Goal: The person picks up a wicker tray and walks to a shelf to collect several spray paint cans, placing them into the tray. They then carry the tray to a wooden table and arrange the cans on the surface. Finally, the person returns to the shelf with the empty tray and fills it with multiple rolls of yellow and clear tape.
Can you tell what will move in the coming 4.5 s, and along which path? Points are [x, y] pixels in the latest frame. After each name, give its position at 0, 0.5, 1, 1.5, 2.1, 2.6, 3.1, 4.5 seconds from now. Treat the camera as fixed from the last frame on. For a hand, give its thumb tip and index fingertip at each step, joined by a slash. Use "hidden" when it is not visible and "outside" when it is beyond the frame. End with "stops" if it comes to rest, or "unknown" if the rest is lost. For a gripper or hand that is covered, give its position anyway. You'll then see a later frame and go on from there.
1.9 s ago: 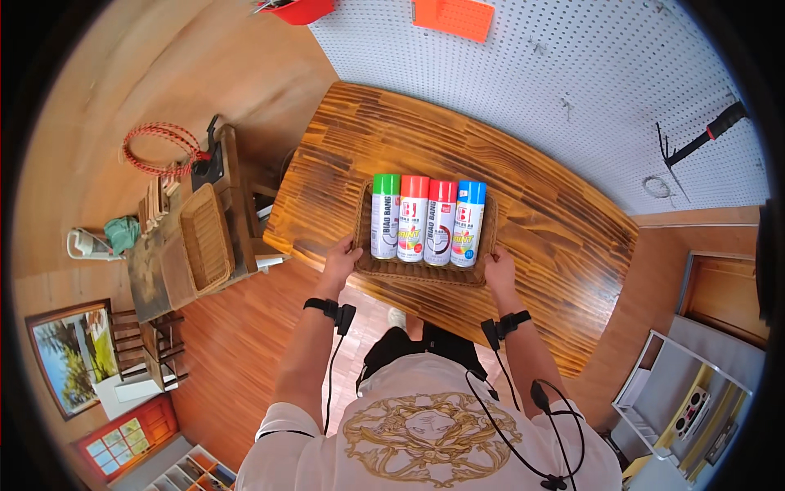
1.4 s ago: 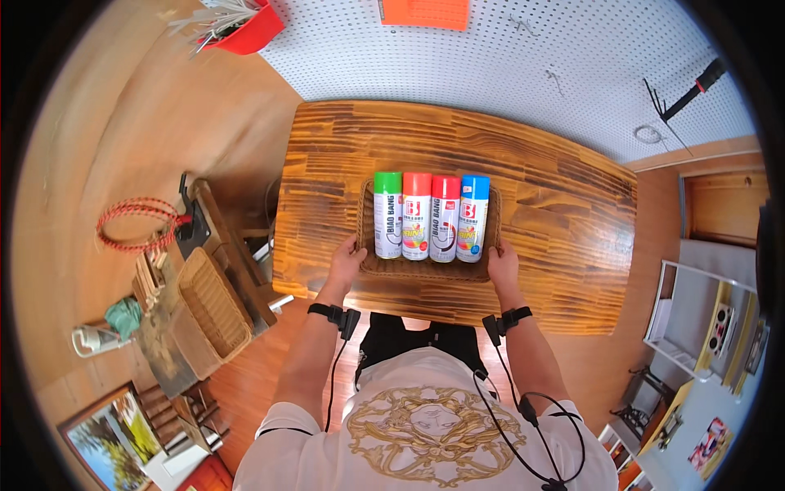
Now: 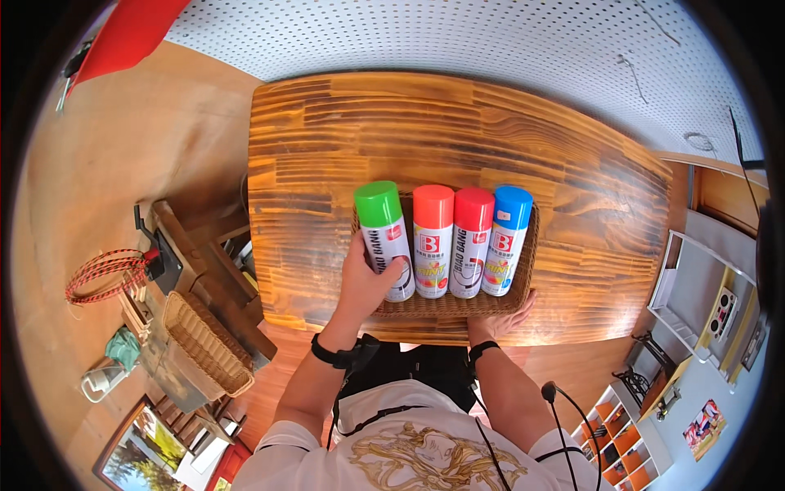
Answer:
green-capped spray can: [385, 241] [341, 185] [262, 138] [244, 95] [242, 90] [243, 88] [246, 85] [240, 88]
orange-capped spray can: [432, 241] [432, 241] [432, 241] [432, 241] [432, 241] [432, 241] [432, 241] [308, 121]
left hand: [400, 261]/[377, 226] [349, 204]/[361, 169] [309, 137]/[278, 119] [282, 97]/[253, 88] [284, 104]/[255, 100] [287, 98]/[254, 99] [289, 97]/[243, 98] [349, 143]/[310, 115]

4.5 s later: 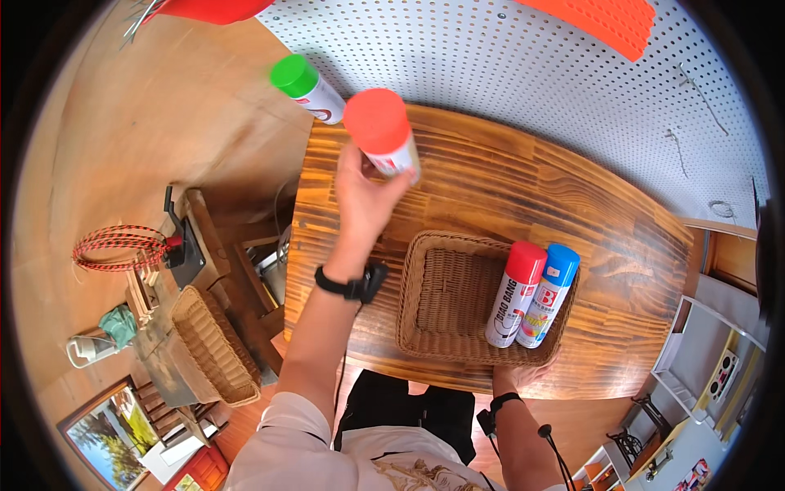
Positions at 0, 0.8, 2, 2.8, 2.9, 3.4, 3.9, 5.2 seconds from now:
orange-capped spray can: [384, 137] [355, 91] [349, 84] stops
red-capped spray can: [515, 295] [515, 295] [515, 295] [515, 295] [515, 295] [516, 293] [404, 123] [386, 94]
left hand: [419, 170]/[384, 132] [382, 127]/[363, 125] [376, 120]/[354, 122] [385, 164]/[375, 154] [448, 255]/[441, 236] [517, 324]/[499, 288] [426, 158]/[405, 124] [407, 132]/[379, 126]

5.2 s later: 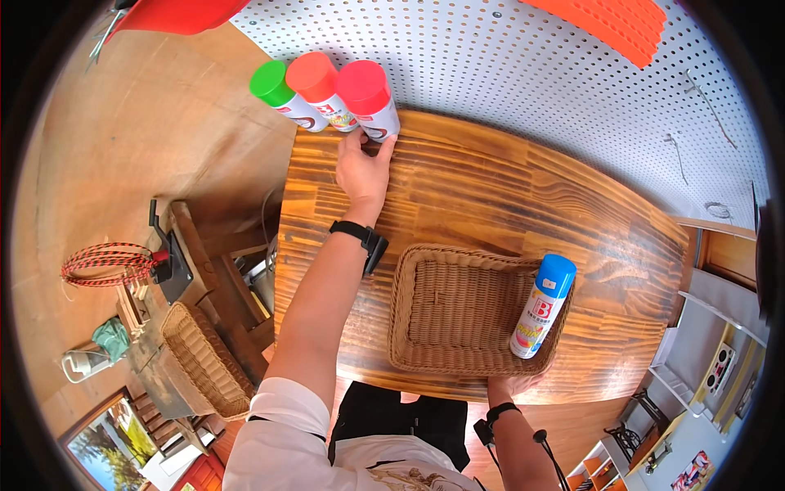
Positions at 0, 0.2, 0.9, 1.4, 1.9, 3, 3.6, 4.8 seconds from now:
blue-capped spray can: [542, 307] [542, 307] [542, 307] [542, 307] [542, 307] [542, 303] [442, 136] [427, 97]
left hand: [393, 139]/[364, 133] [393, 134]/[366, 132] [390, 131]/[366, 131] [388, 131]/[364, 131] [389, 130]/[366, 131] [545, 331]/[528, 302] [463, 175]/[441, 135] [429, 142]/[403, 148]

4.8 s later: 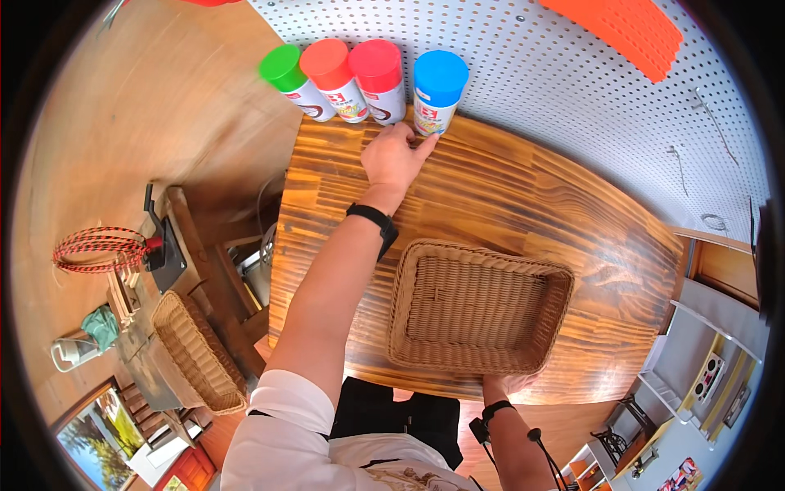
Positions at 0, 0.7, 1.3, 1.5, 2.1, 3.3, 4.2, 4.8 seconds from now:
brown wicker tray: [477, 308] [477, 308] [477, 308] [477, 308] [477, 308] [479, 307] [482, 268] [497, 270]
blue-capped spray can: [437, 93] [440, 93] [434, 87] [432, 87] [426, 85] [414, 84] [414, 84] hidden
left hand: [436, 139]/[410, 143] [447, 151]/[450, 131] [449, 152]/[451, 118] [448, 152]/[450, 118] [446, 150]/[450, 119] [401, 314]/[397, 302] [409, 281]/[396, 253] [403, 307]/[410, 274]
right hand: [501, 350]/[544, 352] [504, 356]/[538, 361] [503, 351]/[540, 355] [501, 352]/[540, 354] [503, 353]/[538, 355] [506, 345]/[546, 349] [529, 388]/[528, 378] [410, 461]/[403, 456]

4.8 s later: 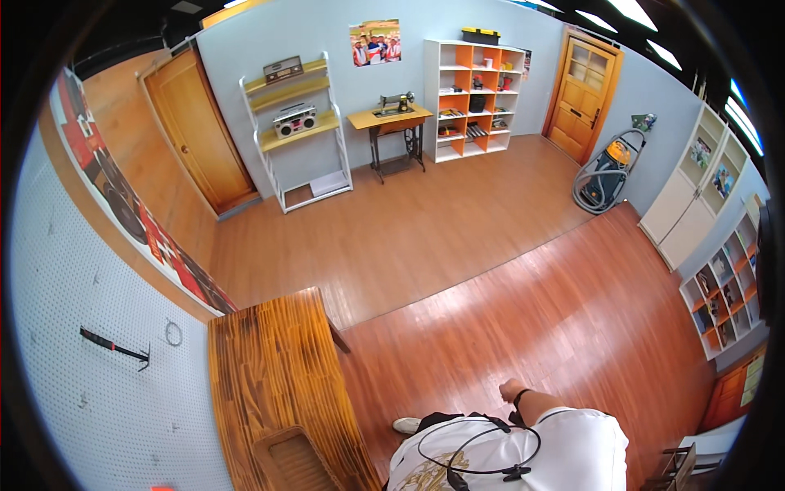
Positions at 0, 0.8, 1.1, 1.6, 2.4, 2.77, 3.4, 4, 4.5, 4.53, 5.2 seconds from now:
brown wicker tray: [294, 465] [295, 460] [321, 457] [355, 348] [472, 253] [498, 231] [495, 187] [500, 182] [484, 167] [483, 166] [504, 152]
left hand: outside [366, 489]/[344, 489] [375, 459]/[370, 469] [386, 373]/[384, 373] [450, 236]/[447, 236] [475, 206]/[474, 208] [486, 159]/[482, 163] [486, 155]/[483, 161] [469, 144]/[467, 148] [468, 143]/[466, 147] [495, 130]/[492, 133]
right hand: [502, 388]/[503, 396] [521, 402]/[520, 410] [543, 373]/[542, 381] [556, 382]/[552, 388] [553, 272]/[545, 280] [549, 211]/[539, 219] [537, 169]/[535, 172] [537, 164]/[535, 167] [516, 151]/[515, 153] [515, 149]/[514, 152] [534, 138]/[532, 141]

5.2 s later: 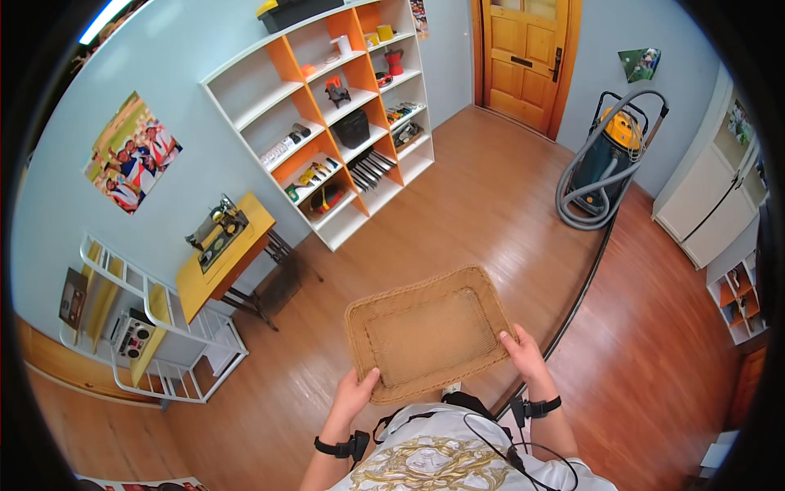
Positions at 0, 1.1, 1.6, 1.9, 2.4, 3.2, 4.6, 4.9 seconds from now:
brown wicker tray: [428, 334] [469, 178] [430, 152] [404, 130] [394, 109] [416, 82] [404, 85] [406, 87]
left hand: [376, 370]/[375, 366] [422, 189]/[421, 193] [397, 169]/[397, 173] [374, 147]/[375, 152] [367, 122]/[367, 126] [391, 86]/[390, 89] [383, 94]/[388, 105] [385, 94]/[390, 104]
right hand: [503, 333]/[499, 329] [524, 194]/[524, 191] [476, 147]/[477, 151] [443, 122]/[444, 125] [429, 103]/[430, 105] [449, 82]/[450, 83] [426, 75]/[425, 79] [428, 76]/[430, 79]

